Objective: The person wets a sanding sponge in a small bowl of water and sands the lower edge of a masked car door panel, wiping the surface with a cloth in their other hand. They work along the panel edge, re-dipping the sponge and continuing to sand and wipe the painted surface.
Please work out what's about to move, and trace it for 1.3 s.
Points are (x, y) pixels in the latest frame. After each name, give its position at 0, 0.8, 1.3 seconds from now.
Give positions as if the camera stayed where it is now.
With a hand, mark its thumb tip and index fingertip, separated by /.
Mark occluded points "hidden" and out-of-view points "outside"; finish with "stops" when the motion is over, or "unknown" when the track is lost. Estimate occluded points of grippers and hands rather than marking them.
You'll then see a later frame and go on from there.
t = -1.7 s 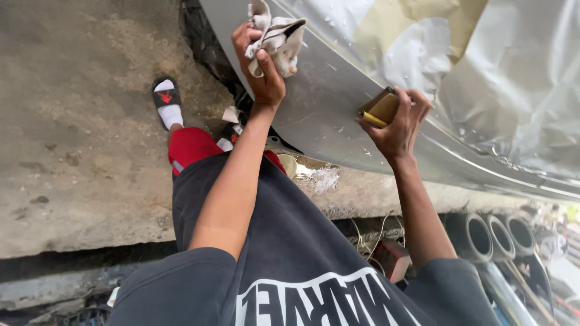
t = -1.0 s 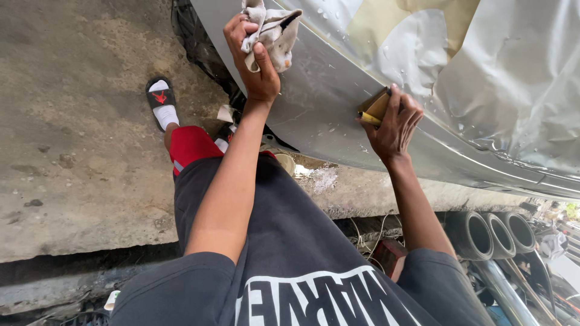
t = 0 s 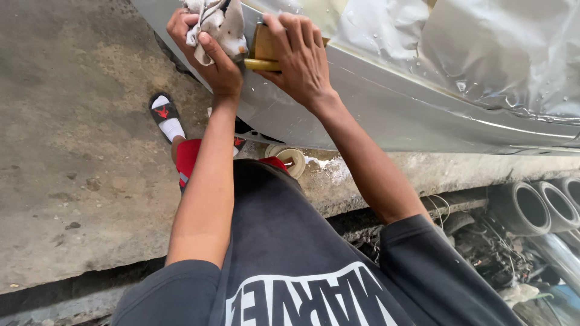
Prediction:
yellow and black sanding sponge: (265, 49) (268, 63) (261, 94)
right hand: (255, 71)/(267, 14) (273, 90)/(285, 45) (260, 116)/(269, 81)

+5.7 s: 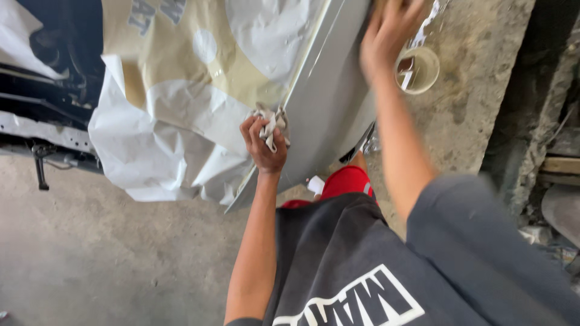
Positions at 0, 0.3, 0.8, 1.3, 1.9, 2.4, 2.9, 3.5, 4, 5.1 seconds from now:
crumpled off-white cloth: (273, 127) (272, 128) (274, 129) (273, 124) (274, 125) (272, 128) (266, 136) (256, 146) (256, 146) (258, 137)
yellow and black sanding sponge: (381, 9) (322, 118) (345, 69) (366, 37) (372, 31) outside outside outside outside outside
left hand: (277, 127)/(265, 120) (278, 128)/(266, 121) (280, 131)/(268, 124) (280, 127)/(267, 120) (279, 125)/(267, 119) (278, 129)/(267, 122) (272, 136)/(258, 130) (257, 145)/(240, 140) (257, 145)/(240, 137) (260, 138)/(243, 131)
right hand: (377, 5)/outside (313, 134)/(328, 107) (343, 77)/(361, 47) (367, 51)/(390, 25) (369, 59)/(392, 26) outside outside outside outside outside

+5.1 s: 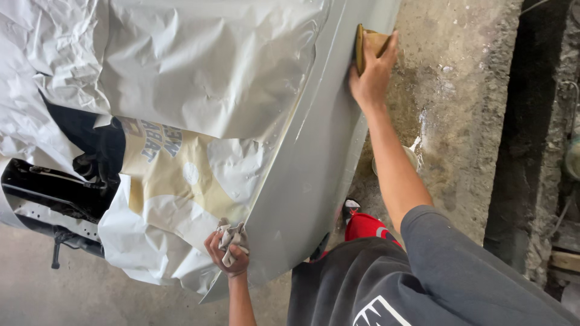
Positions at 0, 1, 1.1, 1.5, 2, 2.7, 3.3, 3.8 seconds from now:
crumpled off-white cloth: (232, 239) (229, 225) (245, 214) (335, 188) (362, 201) (362, 200) (371, 202) (370, 205)
yellow and black sanding sponge: (369, 48) (352, 85) (357, 99) (332, 147) (365, 178) (383, 159) (374, 168) (372, 171)
left hand: (232, 242)/(222, 233) (225, 222)/(217, 219) (240, 209)/(235, 206) (336, 162)/(325, 142) (378, 195)/(350, 153) (377, 189)/(349, 159) (372, 174)/(364, 165) (369, 179)/(367, 167)
right hand: (351, 56)/(370, 24) (351, 80)/(354, 55) (359, 92)/(352, 70) (341, 145)/(333, 135) (370, 176)/(359, 156) (391, 161)/(410, 132) (390, 173)/(383, 152) (390, 167)/(384, 146)

